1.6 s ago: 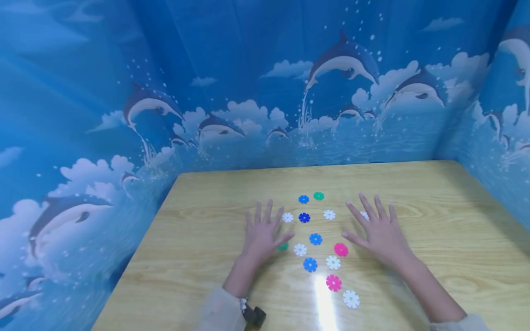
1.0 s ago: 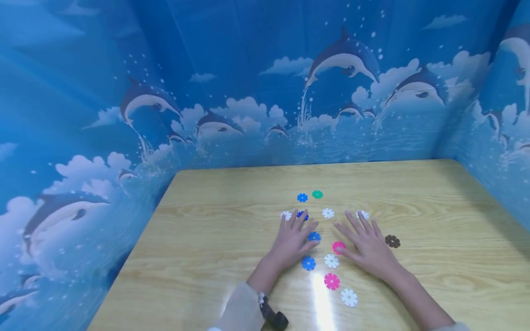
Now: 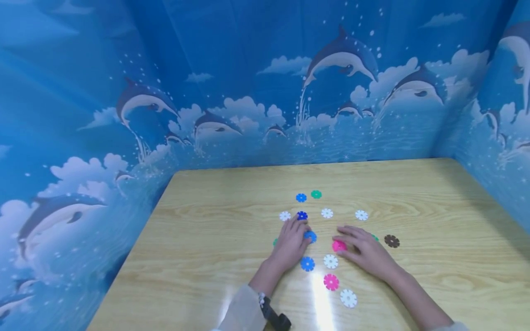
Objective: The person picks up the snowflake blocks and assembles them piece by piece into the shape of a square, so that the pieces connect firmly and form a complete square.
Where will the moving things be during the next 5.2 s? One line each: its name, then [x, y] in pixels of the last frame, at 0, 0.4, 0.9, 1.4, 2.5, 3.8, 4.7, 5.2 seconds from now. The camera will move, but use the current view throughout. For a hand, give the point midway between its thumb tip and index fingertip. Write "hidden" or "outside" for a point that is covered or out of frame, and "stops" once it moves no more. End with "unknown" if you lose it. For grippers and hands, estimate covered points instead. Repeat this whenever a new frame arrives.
blue snowflake block: [311, 236] [310, 237] [311, 235] [304, 223] [308, 223] [314, 233] [306, 229] [304, 227]
pink snowflake block: [339, 246] [341, 241] [344, 237] [331, 222] [323, 220] [324, 230] [315, 225] [313, 225]
left hand: [310, 235] [311, 235] [312, 232] [303, 220] [310, 217] [317, 227] [309, 223] [307, 221]
right hand: [336, 245] [339, 242] [340, 236] [326, 221] [320, 219] [323, 233] [368, 228] [370, 237]

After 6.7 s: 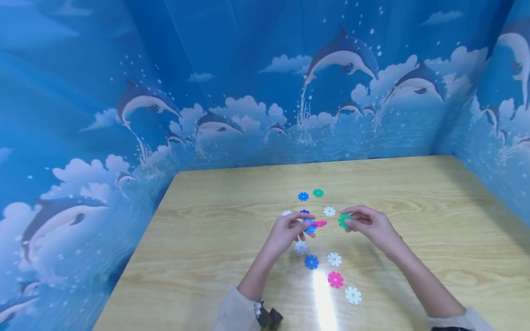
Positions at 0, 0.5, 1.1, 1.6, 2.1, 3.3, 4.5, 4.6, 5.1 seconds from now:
green snowflake block: [345, 221] [333, 224] [333, 225] [332, 226] [333, 229] [324, 220] stops
white snowflake block: [335, 259] [335, 259] [335, 259] [335, 259] [335, 259] [335, 259] [337, 249] [337, 246] [341, 220]
right hand: [343, 217] [331, 219] [328, 219] [329, 221] [330, 226] [333, 246] [336, 251] [336, 247] [339, 221]

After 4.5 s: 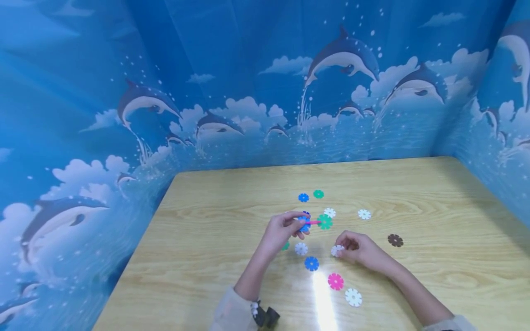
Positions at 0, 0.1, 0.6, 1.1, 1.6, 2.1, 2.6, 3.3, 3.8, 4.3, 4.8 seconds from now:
white snowflake block: [337, 250] [338, 247] [342, 221] [341, 219] [339, 220] [337, 219] [337, 221] [337, 225] [337, 220] [332, 216] [331, 217]
right hand: [336, 252] [336, 248] [339, 223] [337, 220] [335, 221] [335, 221] [336, 223] [336, 227] [336, 224] [350, 208] [365, 207]

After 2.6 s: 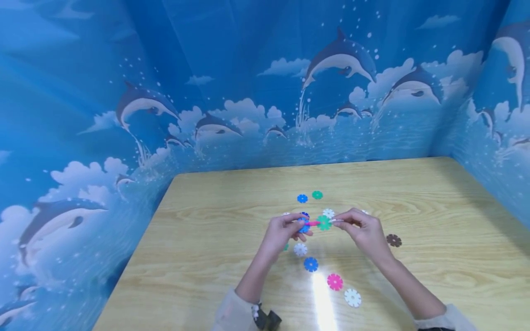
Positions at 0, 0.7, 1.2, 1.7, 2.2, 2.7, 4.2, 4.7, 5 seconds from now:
white snowflake block: [364, 213] [364, 213] [364, 213] [364, 213] [362, 215] [363, 214] [350, 210] [344, 215] [343, 216]
right hand: [335, 223] [335, 227] [334, 224] [348, 208] [363, 207] [366, 212] [349, 206] [343, 210] [341, 211]

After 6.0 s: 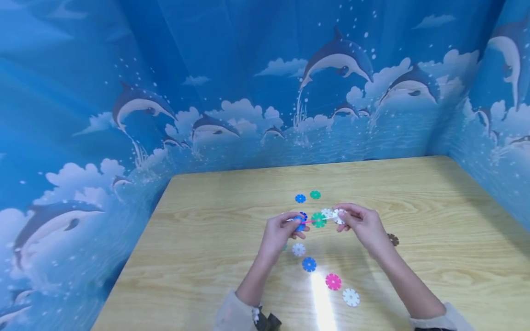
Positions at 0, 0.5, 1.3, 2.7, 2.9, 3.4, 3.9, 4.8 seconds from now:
blue snowflake block: [299, 224] [311, 244] [306, 268] [303, 261] [302, 262] [303, 262] stops
pink snowflake block: [309, 222] [320, 237] [312, 259] [304, 250] stops
green snowflake block: [319, 220] [329, 230] [317, 248] [307, 238] stops
white snowflake block: [329, 218] [337, 224] [322, 238] [307, 227] stops
white snowflake block: [339, 216] [344, 217] [325, 226] [308, 216] stops
brown snowflake block: [392, 239] [392, 239] [392, 239] [392, 239] [394, 237] [370, 231] [337, 218] [321, 216]
left hand: [302, 218] [313, 226] [322, 228] [308, 216] stops
right hand: [337, 210] [338, 212] [331, 220] [391, 238] [392, 237] [370, 231] [337, 218] [320, 218]

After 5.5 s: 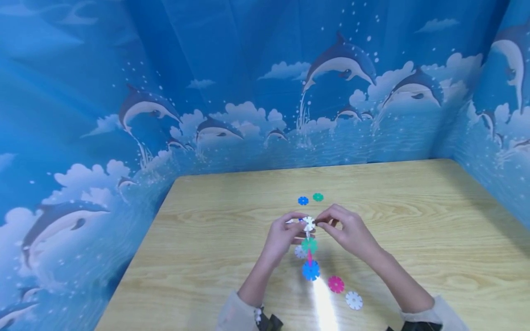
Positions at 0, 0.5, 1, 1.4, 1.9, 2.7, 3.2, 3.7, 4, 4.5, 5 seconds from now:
pink snowflake block: [336, 284] [336, 284] [336, 284] [336, 284] [336, 284] [336, 284] [336, 279] [337, 268] [339, 258] [338, 232] [330, 221]
right hand: [317, 225] [318, 227] [316, 227] [323, 230] [333, 268] [335, 283] [334, 280] [332, 268] [336, 257] [336, 229] [328, 217]

